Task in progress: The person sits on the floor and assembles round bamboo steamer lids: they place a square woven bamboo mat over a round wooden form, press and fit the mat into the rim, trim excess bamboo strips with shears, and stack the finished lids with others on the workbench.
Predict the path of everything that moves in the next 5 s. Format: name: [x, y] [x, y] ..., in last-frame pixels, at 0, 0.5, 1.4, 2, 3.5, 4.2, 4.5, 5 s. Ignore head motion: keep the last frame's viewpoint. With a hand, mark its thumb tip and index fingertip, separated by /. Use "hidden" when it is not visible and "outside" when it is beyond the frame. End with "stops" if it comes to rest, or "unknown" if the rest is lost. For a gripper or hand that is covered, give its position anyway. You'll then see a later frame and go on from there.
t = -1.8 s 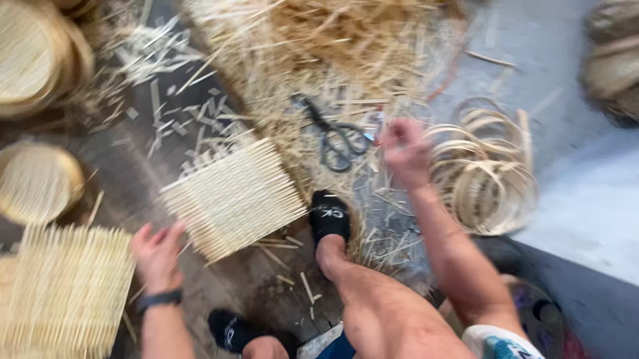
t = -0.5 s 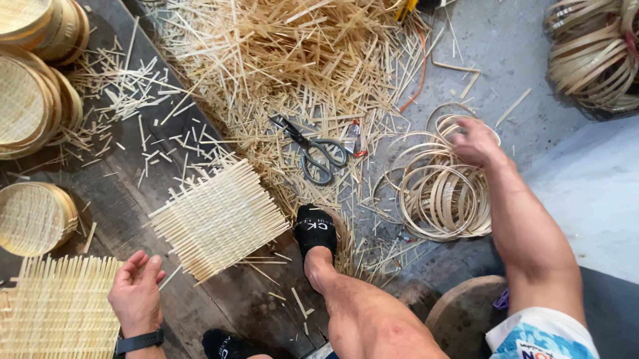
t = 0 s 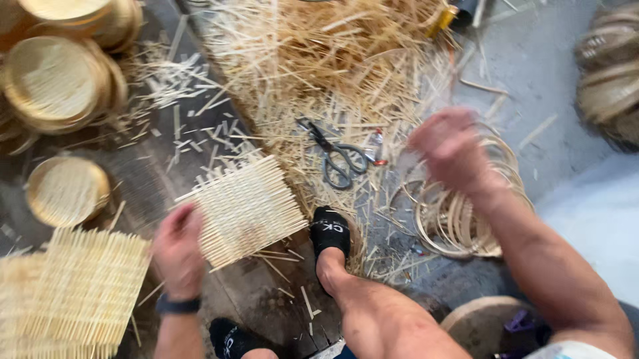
square woven bamboo mat: [245, 210] [245, 210] [245, 210] [245, 210] [245, 210] [245, 210] [231, 203] [233, 197]
thin bamboo ring: [419, 155] [261, 187] [252, 224] [236, 227] [248, 195] [254, 195] [253, 199] [257, 196]
left hand: [196, 215]/[190, 204] [200, 192]/[216, 184] [175, 186]/[207, 203] [180, 198]/[181, 219] [218, 205]/[211, 203] [224, 206]/[218, 206] [220, 202]/[216, 201] [232, 173]/[235, 171]
right hand: [422, 143]/[418, 145] [298, 171]/[295, 144] [195, 194]/[201, 180] [234, 171]/[266, 185] [270, 174]/[273, 168] [277, 175]/[281, 169] [272, 178]/[275, 168] [260, 246]/[237, 209]

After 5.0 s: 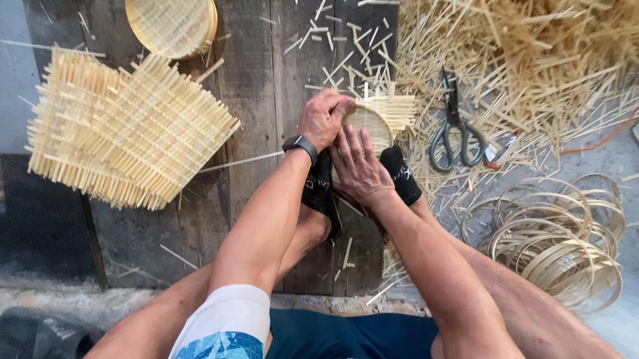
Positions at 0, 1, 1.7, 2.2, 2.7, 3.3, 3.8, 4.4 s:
square woven bamboo mat: [357, 138] [357, 147] [356, 151] [359, 148] [354, 147] [363, 148] [363, 150] [363, 153]
thin bamboo ring: [357, 140] [354, 147] [346, 143] [351, 147] [349, 146] [355, 147] [354, 150] [354, 153]
gray-handled metal shears: [454, 123] [454, 123] [450, 123] [449, 147] [410, 161] [414, 148] [418, 144] [405, 143]
round dark wooden form: hidden hidden [347, 141] [353, 144] [351, 145] [357, 147] [355, 151] [355, 158]
left hand: [348, 101]/[349, 99] [352, 105]/[348, 100] [351, 169]/[340, 145] [370, 165]/[372, 131] [357, 172]/[355, 125] [371, 171]/[367, 130] [366, 167]/[344, 120] [352, 176]/[376, 133]
right hand: [329, 187]/[331, 141] [423, 72]/[402, 78] [440, 150]/[461, 132] [432, 174]/[444, 168] [397, 177]/[402, 190] [429, 153]/[438, 147] [422, 155]/[443, 141] [424, 149]/[433, 139]

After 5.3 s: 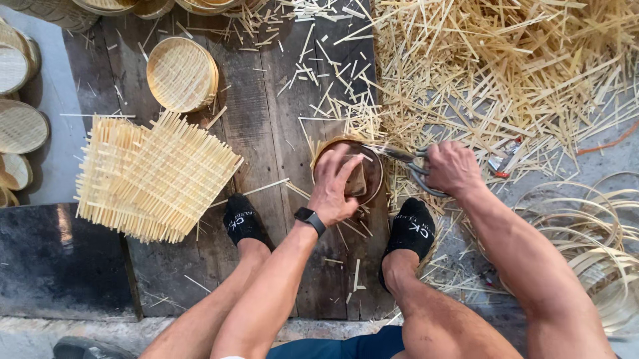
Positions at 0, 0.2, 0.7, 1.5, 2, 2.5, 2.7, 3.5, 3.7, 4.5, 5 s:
square woven bamboo mat: [346, 171] [352, 170] [354, 173] [357, 176] [357, 184] [354, 186] [363, 187] [360, 190] [361, 184] [378, 175] [329, 166]
thin bamboo ring: [346, 172] [352, 170] [354, 174] [357, 176] [357, 184] [354, 186] [363, 187] [360, 190] [361, 184] [378, 175] [329, 166]
gray-handled metal shears: [409, 161] [408, 159] [407, 158] [408, 159] [404, 164] [458, 135] stops
round dark wooden form: [349, 174] [356, 172] [356, 176] [358, 179] [358, 187] [351, 189] [360, 196] [359, 191] [358, 183] [378, 198] [406, 199]
left hand: [351, 197]/[360, 156] [374, 192]/[352, 152] [364, 196]/[350, 151] [370, 206]/[375, 171] [360, 214]/[375, 188] [332, 155]/[329, 156] [349, 157]/[346, 155] [334, 185]/[330, 179] [328, 182]/[331, 179] [374, 185]/[368, 167] [314, 149]/[305, 143]
right hand: [426, 164]/[435, 152] [414, 170]/[436, 147] [422, 167]/[435, 150] [417, 173]/[439, 153] [410, 176]/[434, 154] [437, 162]/[454, 144] [387, 178]/[391, 172] [387, 190]/[388, 191] [389, 186]/[386, 186] [379, 187]/[382, 176] [428, 194]/[411, 187]

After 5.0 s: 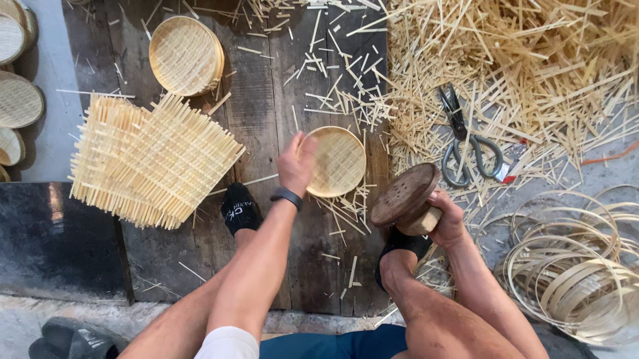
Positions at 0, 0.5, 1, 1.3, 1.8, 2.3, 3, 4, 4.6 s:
square woven bamboo mat: [332, 162] [277, 85] [178, 45] [180, 45] [173, 49] stops
thin bamboo ring: [332, 162] [277, 85] [178, 45] [180, 45] [173, 49] stops
round dark wooden form: [407, 198] [402, 207] [412, 212] [411, 210] [362, 161] [352, 154] hidden hidden hidden
square woven bamboo mat: [182, 157] [182, 157] [182, 157] [182, 157] [182, 157] [165, 132] [347, 163] [347, 172] [347, 172]
thin bamboo ring: hidden hidden hidden hidden hidden hidden hidden [556, 213] [473, 153]
thin bamboo ring: hidden hidden hidden hidden hidden hidden hidden [620, 231] [559, 189]
left hand: [318, 142]/[309, 136] [284, 133]/[291, 124] [211, 87]/[213, 81] [210, 84]/[213, 82] [334, 149]/[329, 137] [199, 161]/[192, 144] [334, 185]/[314, 156] [270, 164]/[250, 151] [388, 163]/[394, 151]
right hand: [430, 195]/[413, 187] [421, 202]/[408, 193] [432, 205]/[417, 199] [429, 203]/[414, 196] [389, 149]/[386, 147] [405, 164]/[396, 168] [381, 169]/[383, 155] [616, 217]/[617, 216] [540, 150]/[543, 152]

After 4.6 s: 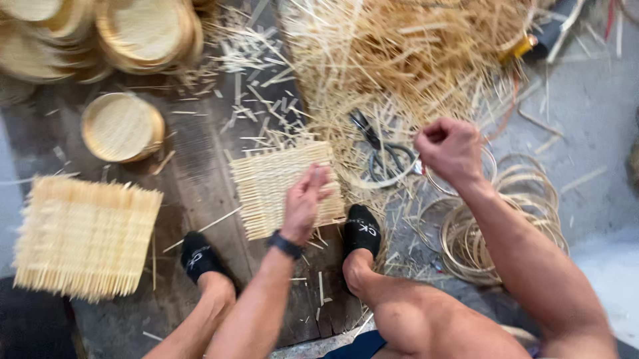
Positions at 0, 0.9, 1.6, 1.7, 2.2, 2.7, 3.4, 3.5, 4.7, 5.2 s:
square woven bamboo mat: [286, 189] [286, 189] [286, 189] [286, 189] [286, 189] [286, 189] [286, 189] [286, 189] [288, 170] [283, 180]
thin bamboo ring: [377, 150] [310, 234] [282, 190] [286, 197] [280, 194] [281, 181] [292, 183] [293, 183] [301, 183] [299, 187]
left hand: [317, 173]/[322, 164] [244, 135]/[271, 193] [207, 158]/[227, 167] [229, 158]/[241, 173] [226, 164]/[233, 183] [235, 176]/[236, 178] [263, 187]/[255, 182] [263, 188]/[256, 184] [286, 155]/[286, 151] [285, 154]/[288, 156]
right hand: [418, 135]/[422, 136] [281, 197]/[262, 187] [319, 124]/[304, 145] [314, 134]/[315, 159] [316, 143]/[326, 171] [312, 166]/[317, 158] [319, 169]/[324, 162] [319, 168]/[325, 162] [292, 218]/[282, 181] [295, 162]/[296, 149]

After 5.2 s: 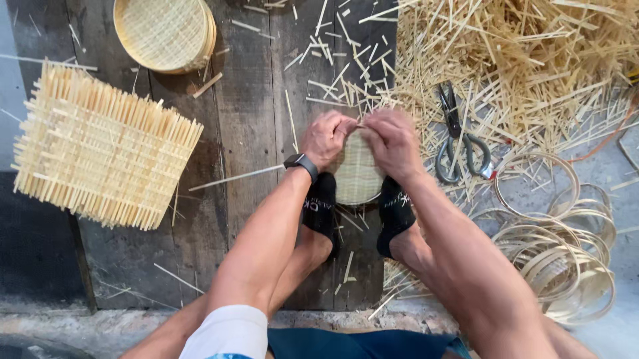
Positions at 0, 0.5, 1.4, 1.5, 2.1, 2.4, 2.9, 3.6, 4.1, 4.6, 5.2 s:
gray-handled metal shears: [456, 135] [456, 135] [449, 136] [450, 144] [397, 178] [420, 177] [415, 160] [419, 160] [435, 170] [434, 184] [427, 168]
round dark wooden form: hidden hidden [351, 166] [358, 160] [352, 159] [353, 157] [361, 167] [359, 164] [351, 167] [353, 163] [365, 170]
square woven bamboo mat: [359, 163] [359, 168] [363, 171] [373, 165] [362, 160] [363, 160] [372, 167] [369, 166] [362, 169] [363, 165] [377, 171]
left hand: [352, 120]/[352, 122] [363, 136]/[354, 118] [371, 180]/[350, 135] [373, 182]/[362, 136] [370, 179]/[346, 141] [371, 176]/[344, 136] [372, 186]/[365, 140] [376, 186]/[357, 145] [349, 192]/[368, 158] [363, 184]/[358, 144] [371, 196]/[379, 156]
right hand: [365, 136]/[370, 120] [430, 111]/[428, 129] [434, 167]/[449, 153] [435, 172]/[436, 163] [384, 192]/[389, 201] [407, 192]/[430, 188] [414, 173]/[440, 159] [425, 167]/[439, 156] [410, 182]/[414, 191] [421, 199]/[444, 196] [426, 173]/[443, 165]

